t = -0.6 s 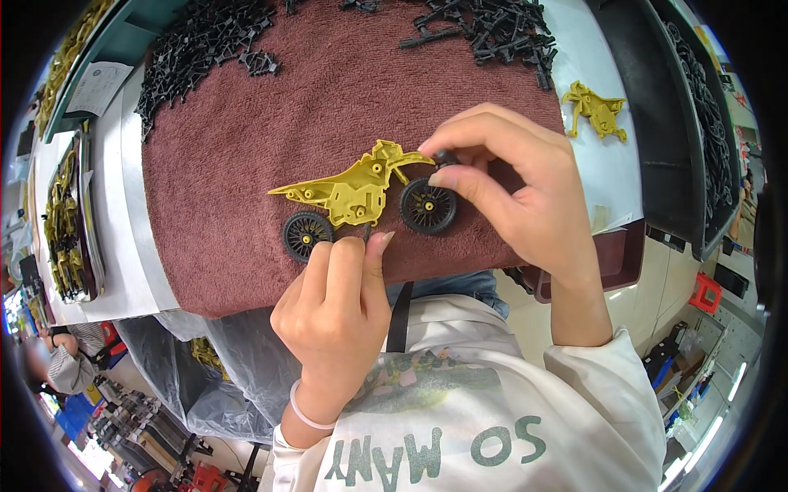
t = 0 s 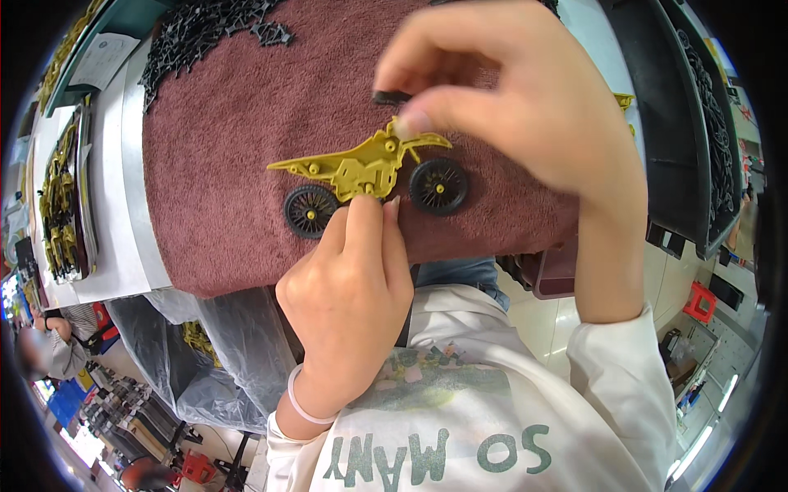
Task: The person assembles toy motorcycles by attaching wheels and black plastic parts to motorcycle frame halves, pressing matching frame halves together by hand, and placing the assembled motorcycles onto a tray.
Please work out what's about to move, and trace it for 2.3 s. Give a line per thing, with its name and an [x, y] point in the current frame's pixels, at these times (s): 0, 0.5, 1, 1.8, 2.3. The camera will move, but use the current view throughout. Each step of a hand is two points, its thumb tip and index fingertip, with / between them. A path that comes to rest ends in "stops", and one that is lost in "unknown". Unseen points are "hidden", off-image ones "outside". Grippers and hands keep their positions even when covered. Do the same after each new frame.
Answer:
black toy handlebar: [392, 97] [381, 106] [366, 111] [384, 103] [384, 103]
small black plastic kickstand: [369, 189] [379, 184] [377, 178] [386, 210] [386, 210]
yellow motorcycle frame half without wheels: [624, 106] hidden hidden [606, 125] [552, 134]
left hand: [387, 209]/[371, 236] [394, 208]/[378, 228] [394, 200]/[383, 220] [369, 230]/[369, 186] [381, 235]/[360, 184]
right hand: [420, 108]/[398, 79] [395, 120]/[380, 95] [388, 123]/[394, 97] [608, 138]/[604, 100] [561, 144]/[593, 36]

